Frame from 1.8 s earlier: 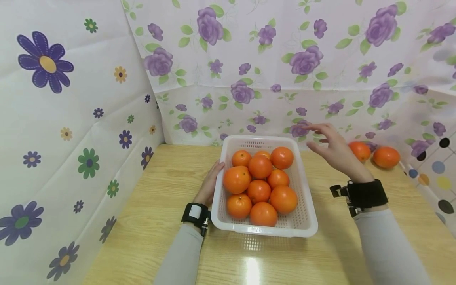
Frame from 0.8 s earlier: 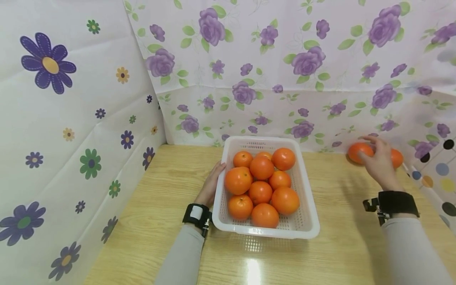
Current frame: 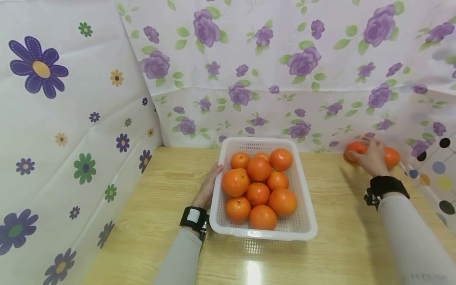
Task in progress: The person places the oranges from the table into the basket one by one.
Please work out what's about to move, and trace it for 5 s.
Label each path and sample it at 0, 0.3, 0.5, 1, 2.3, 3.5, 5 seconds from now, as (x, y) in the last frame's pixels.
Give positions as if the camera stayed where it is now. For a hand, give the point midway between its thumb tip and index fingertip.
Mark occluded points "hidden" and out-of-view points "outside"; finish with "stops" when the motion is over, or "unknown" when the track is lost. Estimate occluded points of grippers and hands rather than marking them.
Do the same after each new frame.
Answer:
orange: (358, 153) (357, 152) (357, 152) (355, 152) (350, 148) (305, 122) (255, 141)
right hand: (351, 144) (349, 145) (347, 145) (344, 150) (337, 138) (292, 119) (244, 142)

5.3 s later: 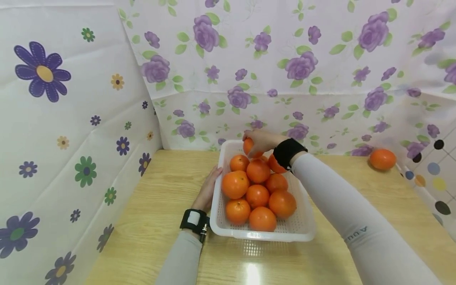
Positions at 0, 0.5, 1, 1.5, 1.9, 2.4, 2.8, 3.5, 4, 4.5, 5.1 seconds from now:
orange: (383, 159) (383, 159) (383, 159) (383, 159) (383, 159) (383, 159) (383, 159) (381, 159) (380, 159) (377, 163) (374, 169)
right hand: (242, 148) (243, 152) (241, 148) (260, 128) (283, 118) (312, 119) (335, 129) (373, 149) (367, 156) unknown

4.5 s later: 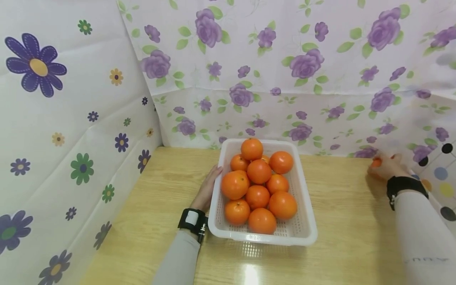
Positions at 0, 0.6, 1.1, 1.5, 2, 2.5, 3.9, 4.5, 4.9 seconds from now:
orange: (382, 166) (378, 172) (372, 155) (363, 146) (347, 141) (329, 144) (278, 169) (272, 185) (273, 184)

